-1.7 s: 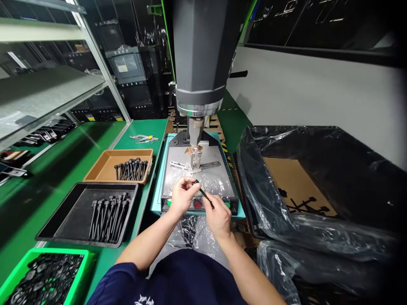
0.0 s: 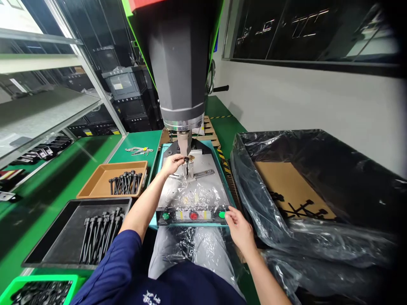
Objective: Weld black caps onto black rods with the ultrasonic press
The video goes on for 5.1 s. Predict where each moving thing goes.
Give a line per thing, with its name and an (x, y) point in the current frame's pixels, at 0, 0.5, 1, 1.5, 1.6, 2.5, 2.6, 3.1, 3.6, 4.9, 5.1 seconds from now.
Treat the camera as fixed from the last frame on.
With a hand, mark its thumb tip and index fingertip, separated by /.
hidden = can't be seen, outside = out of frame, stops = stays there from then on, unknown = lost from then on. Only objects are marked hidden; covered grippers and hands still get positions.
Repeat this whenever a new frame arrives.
clear plastic film sheet: (194, 222) (198, 218) (198, 217) (188, 205) (187, 200) (190, 179) stops
left hand: (185, 160)/(186, 158) (192, 189)/(193, 188) (192, 204)/(193, 203) (190, 175)/(190, 177) (183, 167)/(183, 173) (159, 147)/(160, 150) (159, 146)/(160, 149) (162, 148)/(156, 146) (148, 205)/(146, 200) (165, 216)/(158, 209) (165, 216)/(158, 209)
right hand: (228, 215)/(228, 208) (223, 195)/(225, 192) (217, 188)/(217, 189) (191, 177)/(195, 173) (190, 182)/(194, 175) (201, 152)/(203, 154) (199, 150)/(200, 153) (197, 149)/(198, 151) (232, 188)/(234, 183) (224, 217)/(235, 208) (223, 217)/(235, 208)

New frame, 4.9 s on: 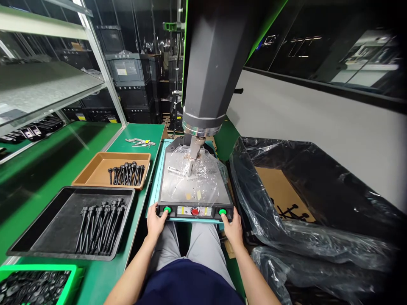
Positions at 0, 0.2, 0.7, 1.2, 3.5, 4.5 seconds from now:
black rod with cap: (192, 165) (192, 165) (192, 165) (192, 165) (192, 164) (190, 212)
clear plastic film sheet: (195, 173) (195, 173) (195, 173) (194, 175) (196, 216) (196, 216)
left hand: (166, 210)/(159, 202) (166, 210)/(159, 202) (165, 208)/(158, 202) (171, 193)/(165, 185) (175, 253)/(175, 251) (189, 223)/(191, 216)
right hand: (223, 214)/(233, 207) (223, 214)/(233, 206) (230, 208)/(234, 203) (215, 186)/(217, 184) (193, 157)/(193, 155) (196, 201)/(194, 197)

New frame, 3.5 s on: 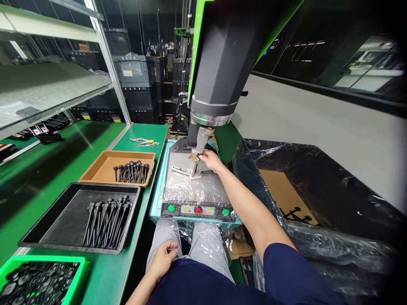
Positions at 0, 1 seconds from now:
black rod with cap: (196, 164) (197, 208)
left hand: (179, 250)/(179, 248) (195, 220)/(196, 213)
right hand: (198, 157)/(197, 155) (202, 198)/(200, 195)

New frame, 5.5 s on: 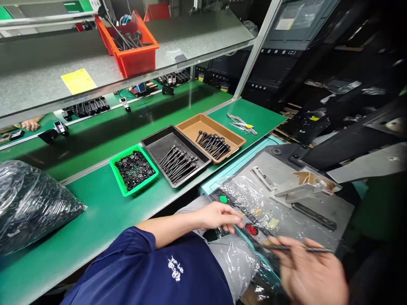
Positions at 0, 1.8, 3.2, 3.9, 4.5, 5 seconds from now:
black rod with cap: (293, 248) (226, 227) (250, 231) (289, 211) (323, 188) (322, 186)
left hand: (243, 220)/(244, 220) (226, 226)/(231, 220) (249, 245)/(255, 221) (296, 212)/(291, 205) (324, 180)/(329, 179) (326, 180)/(325, 178)
right hand: (293, 243)/(304, 241) (220, 232)/(219, 229) (244, 233)/(247, 228) (289, 219)/(288, 207) (298, 254)/(305, 245) (292, 258)/(295, 248)

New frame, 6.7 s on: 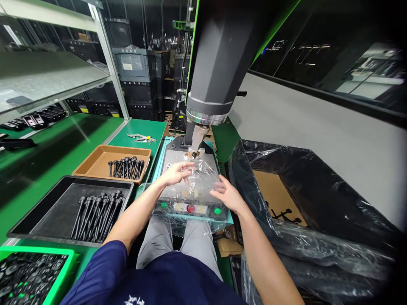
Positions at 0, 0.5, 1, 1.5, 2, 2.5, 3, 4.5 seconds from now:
clear plastic film sheet: (189, 195) (194, 177) (193, 171) (189, 171) (190, 173) (190, 173) (190, 173) (187, 179)
left hand: (193, 173)/(196, 164) (180, 153)/(181, 146) (178, 147)/(177, 139) (171, 147)/(166, 140) (166, 145)/(162, 142) (159, 207)/(152, 198) (163, 205)/(156, 199) (160, 193)/(158, 194)
right hand: (210, 192)/(215, 179) (216, 167)/(216, 168) (212, 151)/(211, 153) (206, 146)/(207, 151) (215, 143)/(215, 143) (220, 211)/(229, 204) (219, 210)/(227, 204) (204, 200)/(205, 203)

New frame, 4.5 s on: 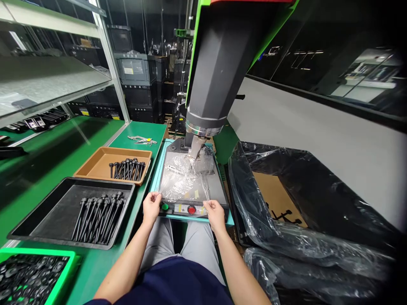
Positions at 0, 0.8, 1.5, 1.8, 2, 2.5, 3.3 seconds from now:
black rod with cap: (193, 164) (193, 164) (193, 164) (193, 164) (193, 164) (193, 163) (190, 199)
clear plastic film sheet: (188, 180) (191, 222) (193, 213) stops
left hand: (161, 194)/(159, 195) (164, 244)/(157, 227) (175, 219)/(175, 212) (174, 225)/(174, 217) (172, 224)/(172, 220) (163, 217)/(162, 217) (190, 207)/(190, 208)
right hand: (205, 201)/(206, 204) (215, 240)/(220, 241) (221, 231)/(227, 225) (216, 200)/(219, 193) (202, 170)/(204, 164) (195, 153)/(196, 156) (196, 193)/(194, 191)

